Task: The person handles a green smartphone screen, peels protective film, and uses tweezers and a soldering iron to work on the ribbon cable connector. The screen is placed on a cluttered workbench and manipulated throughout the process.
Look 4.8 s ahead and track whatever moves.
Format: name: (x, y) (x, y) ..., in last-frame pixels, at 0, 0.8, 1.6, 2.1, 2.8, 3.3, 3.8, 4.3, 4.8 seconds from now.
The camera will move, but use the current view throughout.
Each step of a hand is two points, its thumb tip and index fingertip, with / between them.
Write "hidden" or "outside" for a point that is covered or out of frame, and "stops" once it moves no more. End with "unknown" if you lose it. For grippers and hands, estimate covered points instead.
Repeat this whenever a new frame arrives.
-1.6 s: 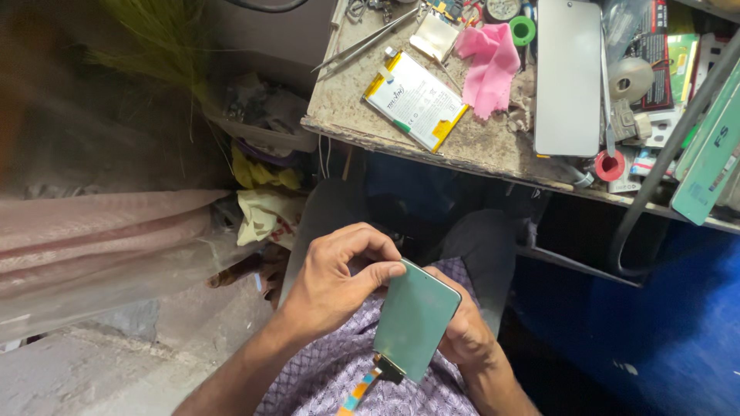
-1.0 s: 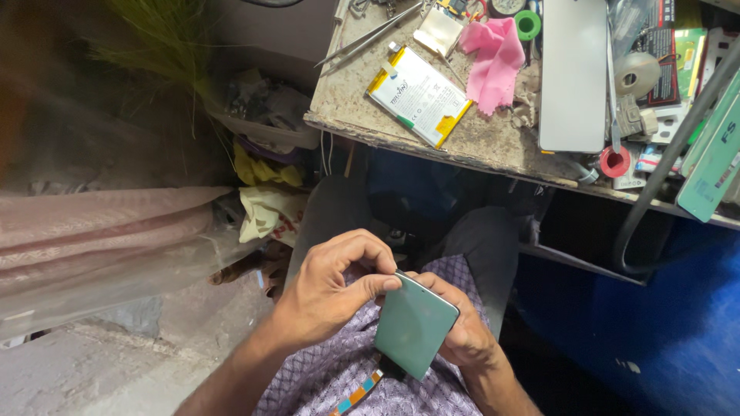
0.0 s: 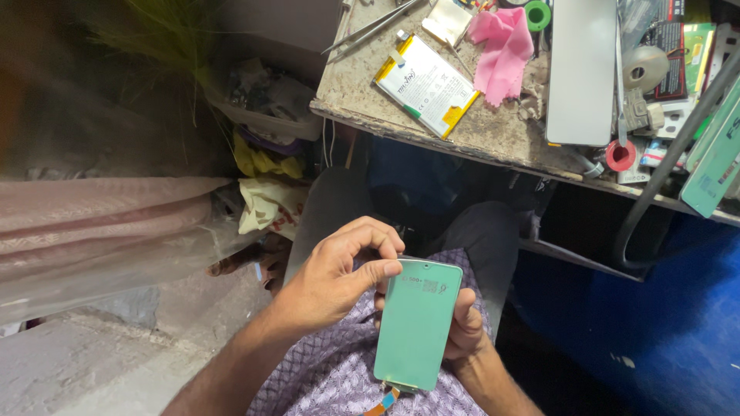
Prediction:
green smartphone screen with ribbon cable: (416, 324) (416, 315) (414, 323) (407, 332) (400, 338) (401, 336) (405, 334) (421, 318) (416, 325)
left hand: (396, 266)/(389, 265) (394, 261)/(388, 263) (392, 280)/(377, 270) (388, 296)/(381, 272) (376, 292)/(364, 284) (377, 294)/(365, 288) (387, 291)/(371, 283) (374, 286)/(419, 214) (367, 292)/(443, 231)
right hand: (477, 297)/(390, 279) (472, 285)/(391, 267) (457, 316)/(395, 278) (450, 328)/(389, 283) (447, 326)/(384, 284) (447, 326)/(381, 290) (453, 307)/(397, 276) (474, 281)/(386, 281) (463, 275)/(382, 294)

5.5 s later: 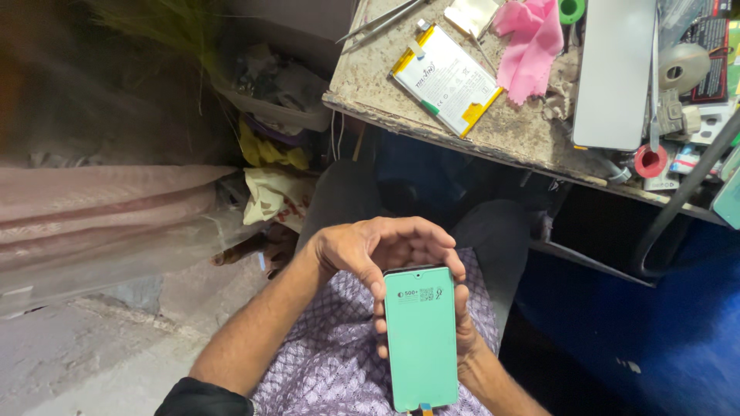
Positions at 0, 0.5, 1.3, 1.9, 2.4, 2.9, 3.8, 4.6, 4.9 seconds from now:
green smartphone screen with ribbon cable: (422, 337) (421, 345) (417, 359) (418, 335) (420, 328) (419, 333) (419, 342) (418, 350) (418, 355)
left hand: (376, 299)/(447, 247) (375, 297)/(450, 242) (370, 316)/(455, 257) (380, 282)/(456, 232) (381, 283)/(452, 241) (381, 286)/(458, 245) (380, 299)/(458, 256) (378, 310)/(460, 261) (376, 313)/(457, 263)
right hand: (466, 288)/(389, 294) (463, 285)/(385, 293) (470, 308)/(383, 307) (467, 291)/(382, 286) (467, 297)/(384, 297) (469, 302)/(388, 301) (478, 312)/(384, 312) (474, 327)/(410, 291) (440, 341)/(416, 346)

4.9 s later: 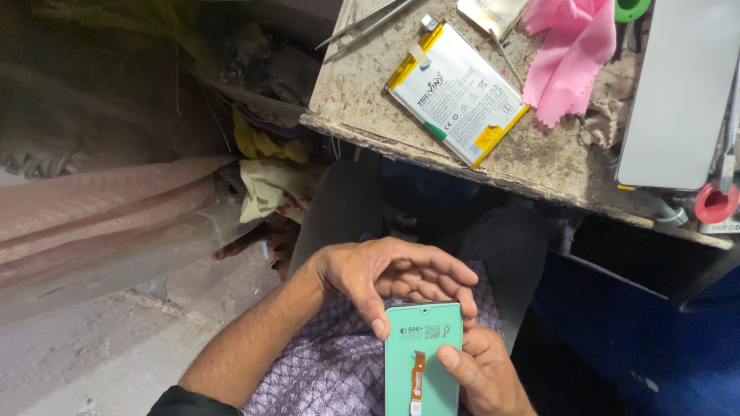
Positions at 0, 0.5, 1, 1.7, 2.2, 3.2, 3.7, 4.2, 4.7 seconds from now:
green smartphone screen with ribbon cable: (422, 367) (423, 369) (408, 315) (408, 316) (410, 319) (409, 351) (411, 361) stops
left hand: (379, 334)/(465, 278) (379, 333)/(466, 282) (357, 281)/(433, 205) (349, 291)/(427, 213) (352, 302)/(431, 222) (355, 320)/(438, 264) (364, 324)/(444, 277) (359, 323)/(450, 279) (410, 309)/(415, 305)
right hand: (445, 349)/(421, 350) (438, 354)/(420, 353) (458, 379)/(438, 334) (450, 367)/(436, 339) (443, 356)/(432, 342) (433, 358)/(437, 372) (425, 322)/(412, 335) (435, 308)/(416, 319) (432, 307)/(411, 309)

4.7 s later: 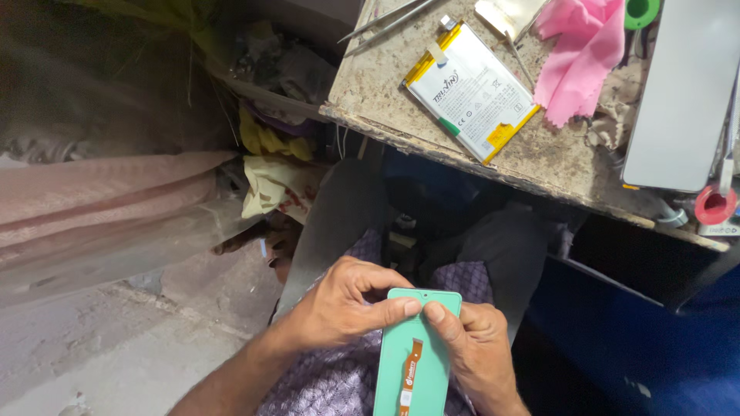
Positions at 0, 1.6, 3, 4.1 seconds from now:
green smartphone screen with ribbon cable: (415, 358) hidden (420, 325) (419, 349)
left hand: (415, 307)/(419, 304) (452, 384)/(447, 355) (413, 268)/(417, 279) (416, 293)/(420, 299)
right hand: (434, 308)/(413, 310) (518, 341)/(493, 336) (444, 268)/(419, 277) (453, 295)/(425, 297)

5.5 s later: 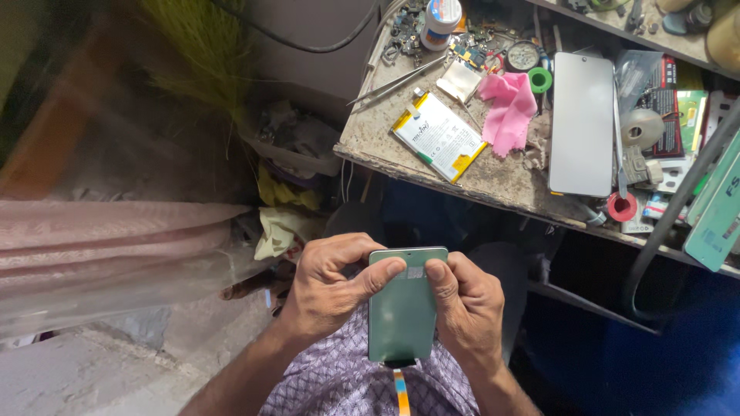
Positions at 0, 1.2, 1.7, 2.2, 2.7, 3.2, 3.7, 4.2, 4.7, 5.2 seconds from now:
green smartphone screen with ribbon cable: (404, 306) (392, 320) (365, 305) (366, 306) (351, 282) (349, 272) (348, 272) (349, 272) (351, 280) (349, 279)
metal tweezers: (398, 82) (398, 82) (387, 87) (376, 92) (406, 150) (378, 231) (376, 232) (374, 234) (404, 236) (388, 241)
left hand: (398, 268)/(395, 268) (379, 250)/(388, 262) (345, 247)/(354, 256) (351, 243)/(359, 251) (337, 226)/(337, 236) (338, 227)/(334, 233) (342, 233)/(338, 234) (341, 234)/(335, 234) (331, 229)/(334, 238) (337, 234)/(336, 241)
right hand: (434, 268)/(418, 279) (417, 255)/(393, 265) (557, 242)/(554, 234) (410, 86)/(389, 68) (432, 164)/(431, 149) (394, 243)/(395, 226) (390, 243)/(391, 225) (384, 244)/(391, 230) (429, 247)/(434, 236) (407, 254)/(411, 238)

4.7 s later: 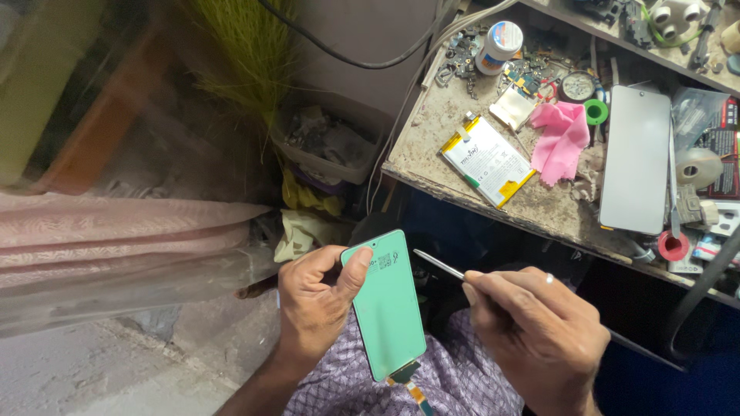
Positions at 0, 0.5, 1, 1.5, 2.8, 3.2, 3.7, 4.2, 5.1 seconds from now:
green smartphone screen with ribbon cable: (386, 306) (385, 305) (386, 304) (387, 307) (354, 321) (373, 333) (343, 301) (373, 342) (391, 315)
metal tweezers: (447, 268) (429, 271) (416, 269) (415, 270) (476, 261) (458, 284) (481, 271) (473, 285) (431, 287)
left hand: (370, 253)/(370, 261) (376, 259)/(373, 264) (380, 264)/(376, 266) (380, 262)/(375, 265) (342, 262)/(379, 268) (404, 271)/(424, 271) (348, 242)/(360, 250) (370, 298)/(379, 292) (383, 285)/(376, 274)
right hand: (471, 281)/(480, 272) (448, 286)/(454, 271) (430, 283)/(437, 267) (429, 278)/(438, 268) (487, 287)/(497, 261) (472, 303)/(479, 270) (500, 294)/(497, 269) (488, 306)/(486, 287) (438, 300)/(452, 288)

